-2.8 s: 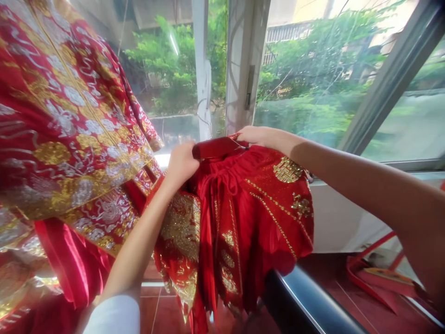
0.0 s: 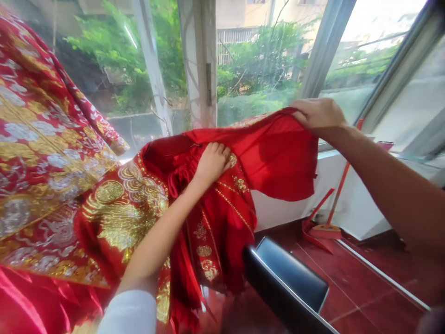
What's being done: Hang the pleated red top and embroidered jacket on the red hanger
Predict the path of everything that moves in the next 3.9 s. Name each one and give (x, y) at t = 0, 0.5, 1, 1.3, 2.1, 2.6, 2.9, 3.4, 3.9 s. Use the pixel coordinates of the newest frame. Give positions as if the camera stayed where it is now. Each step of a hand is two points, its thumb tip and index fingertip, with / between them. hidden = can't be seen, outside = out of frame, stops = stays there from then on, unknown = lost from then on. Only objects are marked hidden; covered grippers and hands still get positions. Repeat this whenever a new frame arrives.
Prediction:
red jacket with gold embroidery: (170, 190) (181, 197) (198, 204) (184, 202) (193, 210) (192, 202) (190, 209) (191, 221) (188, 210)
pleated red top: (219, 223) (213, 239) (198, 276) stops
right hand: (293, 111)/(289, 109) (292, 236)/(277, 210) (206, 152)/(196, 136) (191, 137)/(201, 147) (223, 165)/(230, 147) (230, 238)/(229, 230) (235, 270)/(228, 260) (208, 204)/(201, 193) unknown

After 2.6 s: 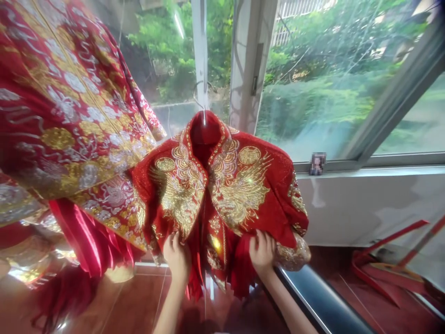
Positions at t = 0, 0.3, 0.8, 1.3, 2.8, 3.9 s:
red jacket with gold embroidery: (217, 193) (214, 199) (215, 209) (214, 198) (214, 196) (221, 180)
left hand: (182, 242)/(178, 232) (197, 279)/(204, 278) (190, 193)/(188, 184) (182, 125)/(180, 137) (179, 157)/(170, 147) (200, 295)/(203, 277)
right hand: (252, 237)/(252, 229) (253, 270)/(246, 257) (236, 196)/(229, 184) unknown

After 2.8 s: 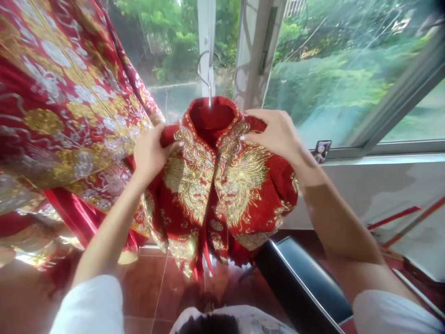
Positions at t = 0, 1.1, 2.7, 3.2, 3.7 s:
red jacket with gold embroidery: (217, 186) (223, 169) stops
left hand: (180, 144)/(170, 133) (202, 277)/(204, 261) (200, 247)/(201, 245) (220, 259)/(215, 250) unknown
right hand: (242, 135)/(240, 121) (219, 256)/(222, 248) unknown

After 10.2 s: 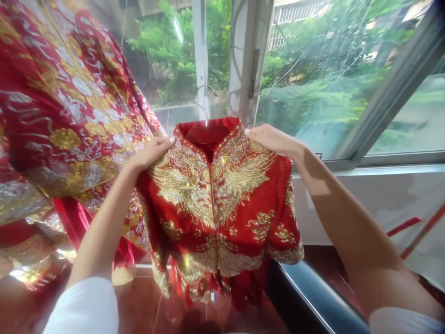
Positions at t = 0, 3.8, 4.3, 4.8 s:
red jacket with gold embroidery: (217, 202) hidden (301, 297) (301, 297)

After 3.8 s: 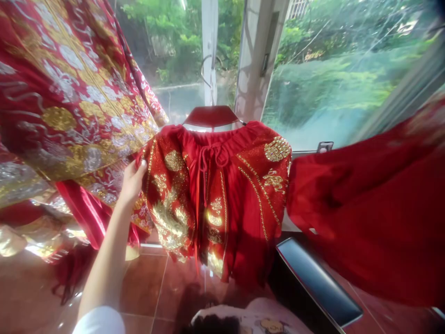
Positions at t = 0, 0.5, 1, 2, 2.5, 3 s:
left hand: (146, 161)/(149, 161) (186, 156)/(178, 143) (232, 209)/(237, 212) (209, 212)/(209, 206) (218, 196)/(218, 188) (203, 188)/(205, 193)

